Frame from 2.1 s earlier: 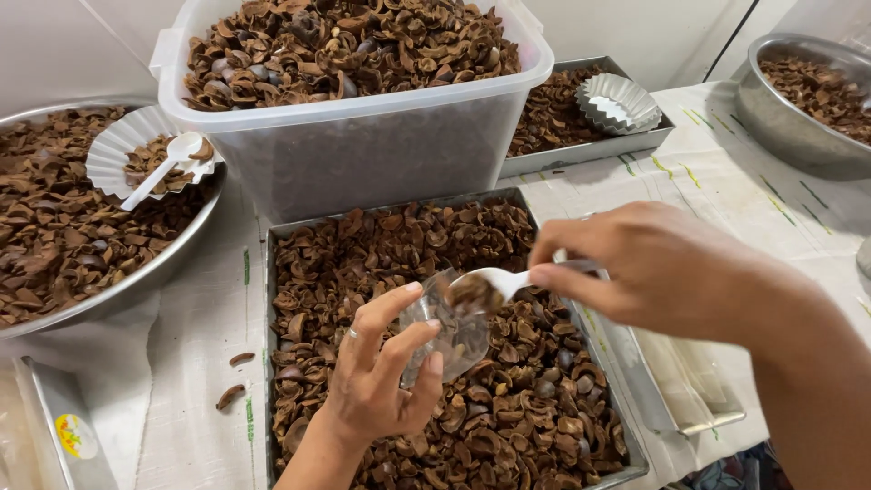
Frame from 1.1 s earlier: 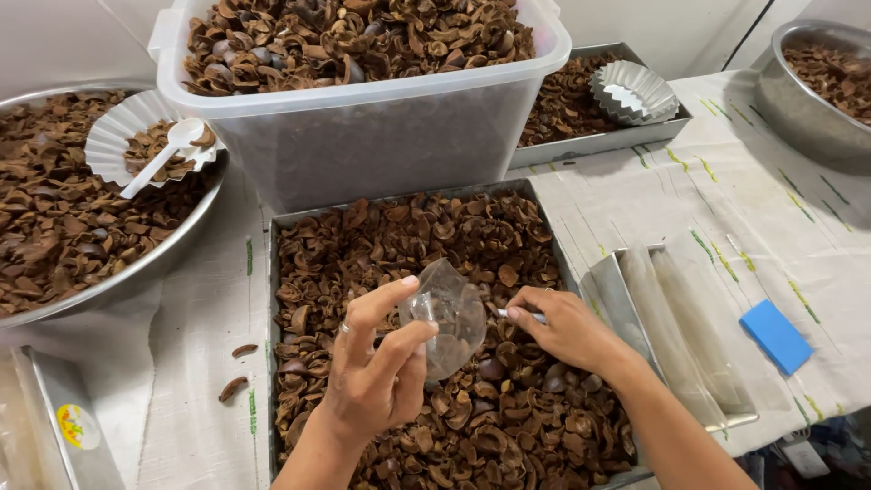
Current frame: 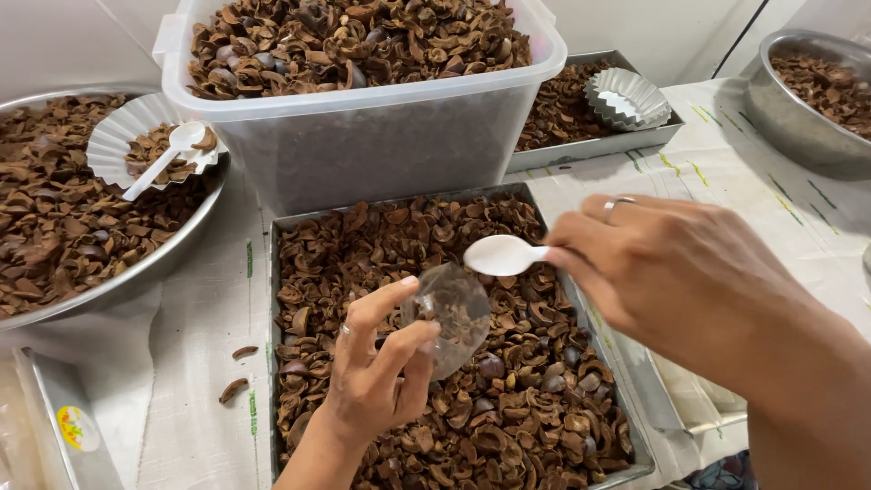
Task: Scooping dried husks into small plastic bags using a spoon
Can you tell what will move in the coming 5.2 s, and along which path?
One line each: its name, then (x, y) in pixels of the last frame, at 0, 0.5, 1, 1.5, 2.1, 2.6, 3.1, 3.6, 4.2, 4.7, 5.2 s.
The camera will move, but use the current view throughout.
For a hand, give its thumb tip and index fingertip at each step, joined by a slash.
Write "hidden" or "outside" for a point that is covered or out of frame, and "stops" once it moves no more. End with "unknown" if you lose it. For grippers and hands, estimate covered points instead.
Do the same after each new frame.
white plastic spoon: (524, 255) (512, 292) (505, 318) (506, 272) (485, 332) (471, 317) (531, 262) (549, 288) (470, 306) (523, 270) (526, 242)
small clear plastic bag: (448, 320) (442, 321) (436, 320) (439, 323) (438, 314) stops
right hand: (559, 269)/(579, 266) (496, 339)/(498, 340) (524, 321)/(520, 330) (541, 280)/(543, 279) (499, 331)/(502, 332) (480, 319)/(480, 326) (555, 263)/(560, 266) (573, 277)/(584, 297) (478, 304)/(481, 309) (548, 276)/(545, 282) (548, 244)/(569, 250)

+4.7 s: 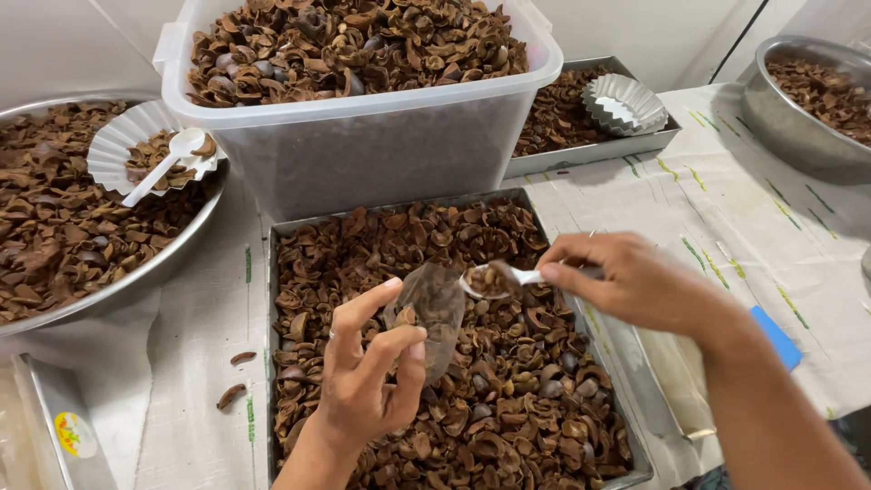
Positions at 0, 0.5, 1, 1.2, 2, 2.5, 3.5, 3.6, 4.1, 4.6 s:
white plastic spoon: (520, 276) (523, 248) (482, 288) (469, 302) (490, 262) (504, 326) (515, 288) (522, 277) (524, 270) hidden
left hand: (413, 342)/(420, 336) (416, 341)/(421, 333) (414, 341)/(421, 334) (414, 342)/(421, 334) (415, 341)/(421, 330) (412, 344)/(419, 340) (406, 358)/(412, 355) stops
right hand: (545, 282)/(542, 288) (545, 250)/(566, 256) (470, 299)/(472, 301) (471, 299)/(468, 304) (522, 259)/(536, 268) (519, 318)/(524, 330) (538, 287)/(533, 292) (547, 271)/(546, 275) (544, 274)/(571, 290) (477, 353)/(482, 360)

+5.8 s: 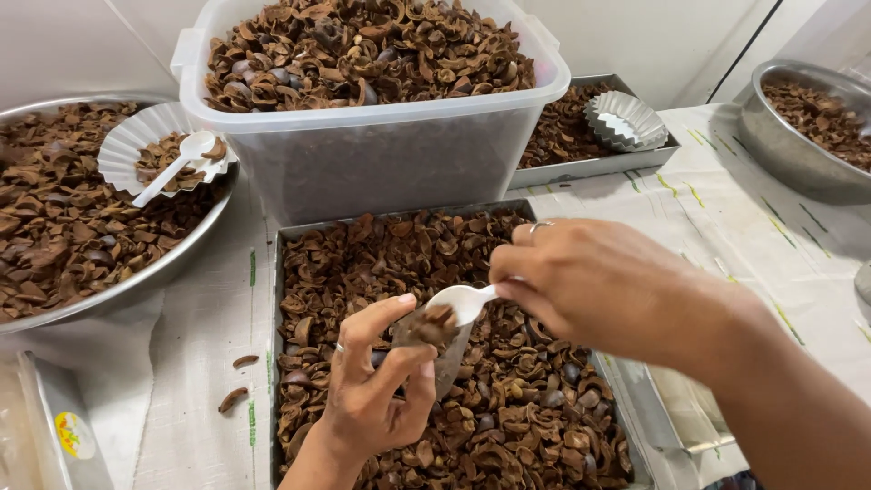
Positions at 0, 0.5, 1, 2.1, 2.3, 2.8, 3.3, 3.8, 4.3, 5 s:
white plastic spoon: (476, 298) (555, 316) (467, 346) (456, 321) (452, 325) (451, 300) (566, 279) (516, 302) (482, 318) (534, 270)
small clear plastic bag: (434, 346) (435, 335) (431, 341) (436, 345) (438, 345) (450, 323) (432, 311) (427, 307) (424, 305) (435, 311)
left hand: (422, 359)/(431, 351) (423, 358)/(424, 358) (409, 365)/(413, 364) (427, 363)/(431, 355) (426, 362)/(429, 355) (472, 378)/(391, 264) (451, 357)/(397, 269) (450, 349)/(375, 254) (447, 350)/(374, 252) (456, 356)/(389, 258)
right hand: (509, 297)/(528, 305) (567, 309)/(571, 311) (476, 343)/(473, 348) (473, 303)/(493, 309) (471, 313)/(461, 316) (479, 288)/(458, 286) (600, 299)/(587, 285) (496, 325)/(494, 323) (493, 321)/(486, 321) (565, 269)/(558, 268)

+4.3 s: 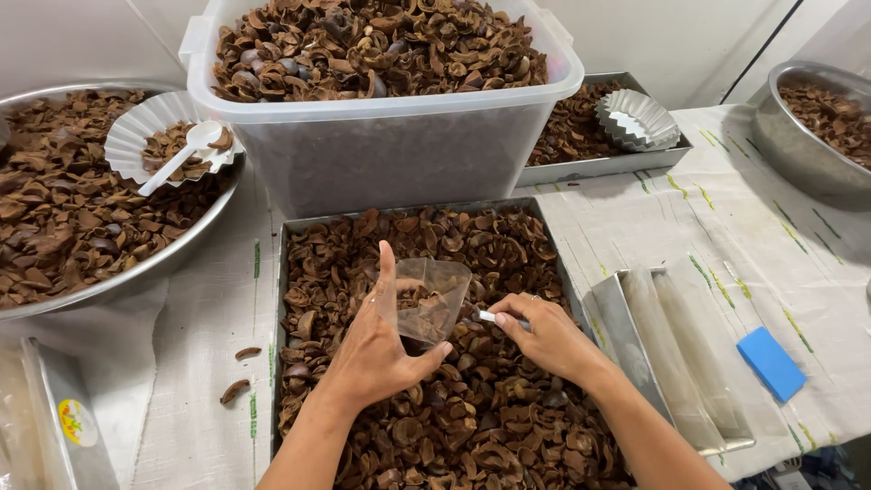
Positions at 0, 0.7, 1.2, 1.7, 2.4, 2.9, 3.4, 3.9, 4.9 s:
white plastic spoon: (486, 316) (542, 268) (510, 252) (504, 343) (480, 331) (496, 315) (514, 277) (532, 252) (487, 324)
small clear plastic bag: (429, 301) (439, 307) (443, 309) (447, 309) (442, 308) stops
left hand: (450, 346)/(379, 246) (459, 352)/(394, 252) (462, 353)/(399, 252) (461, 359)/(403, 254) (457, 352)/(399, 254) (457, 353)/(397, 255) (460, 357)/(403, 256) (461, 358)/(401, 255) (459, 356)/(396, 254)
right hand: (497, 319)/(490, 319) (573, 267)/(566, 267) (549, 258)/(553, 258) (522, 342)/(527, 347) (486, 335)/(485, 334) (517, 323)/(510, 324) (546, 281)/(541, 282) (569, 275)/(569, 264) (496, 325)/(493, 324)

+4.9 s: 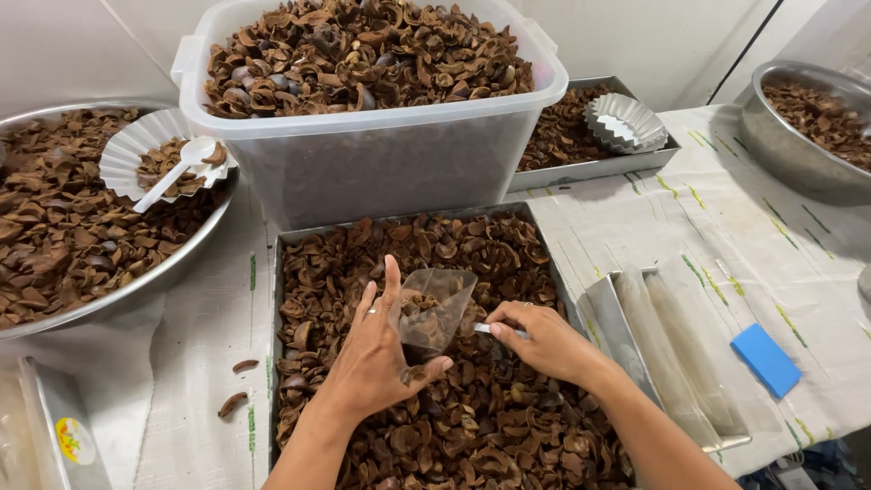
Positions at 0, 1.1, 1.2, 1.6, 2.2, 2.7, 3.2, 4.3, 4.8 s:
white plastic spoon: (482, 328) (466, 283) (476, 272) (530, 310) (479, 306) (520, 278) (470, 274) (523, 300) (483, 369)
right hand: (491, 329)/(488, 329) (515, 282)/(518, 290) (539, 276)/(528, 282) (562, 321)/(554, 325) (494, 308)/(491, 305) (551, 286)/(543, 284) (500, 274)/(516, 282) (568, 325)/(553, 302) (540, 376)/(500, 366)

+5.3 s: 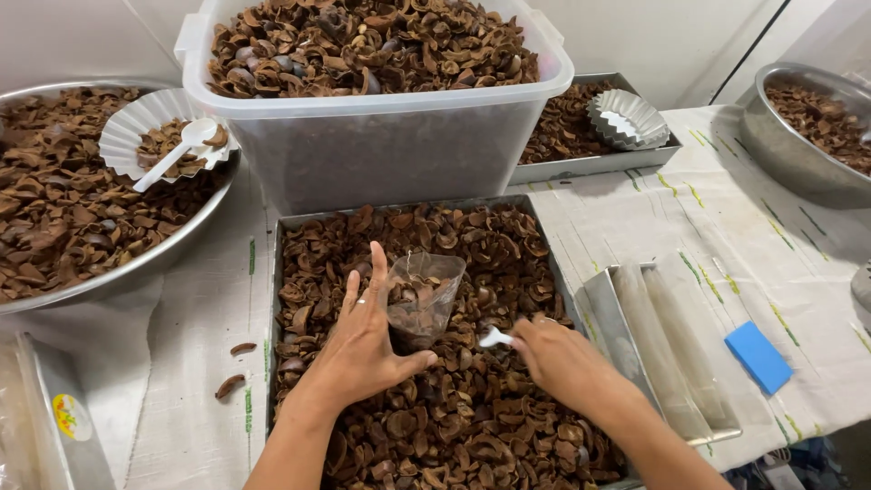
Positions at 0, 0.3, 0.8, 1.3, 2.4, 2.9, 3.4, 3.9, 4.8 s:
white plastic spoon: (498, 338) (474, 323) (503, 292) (490, 271) (490, 302) (504, 292) (528, 251) (492, 280) (477, 264)
left hand: (439, 359)/(376, 245) (441, 360)/(378, 247) (440, 361)/(380, 247) (442, 360)/(389, 251) (444, 359)/(386, 250) (443, 359)/(386, 249) (443, 359)/(389, 257) (444, 359)/(389, 255) (445, 358)/(387, 265)
right hand: (518, 347)/(521, 352) (487, 329)/(484, 329) (537, 310)/(525, 305) (523, 276)/(519, 276) (495, 303)/(495, 301) (511, 296)/(506, 295) (556, 262)/(548, 268) (521, 283)/(521, 284) (541, 278)/(526, 284)

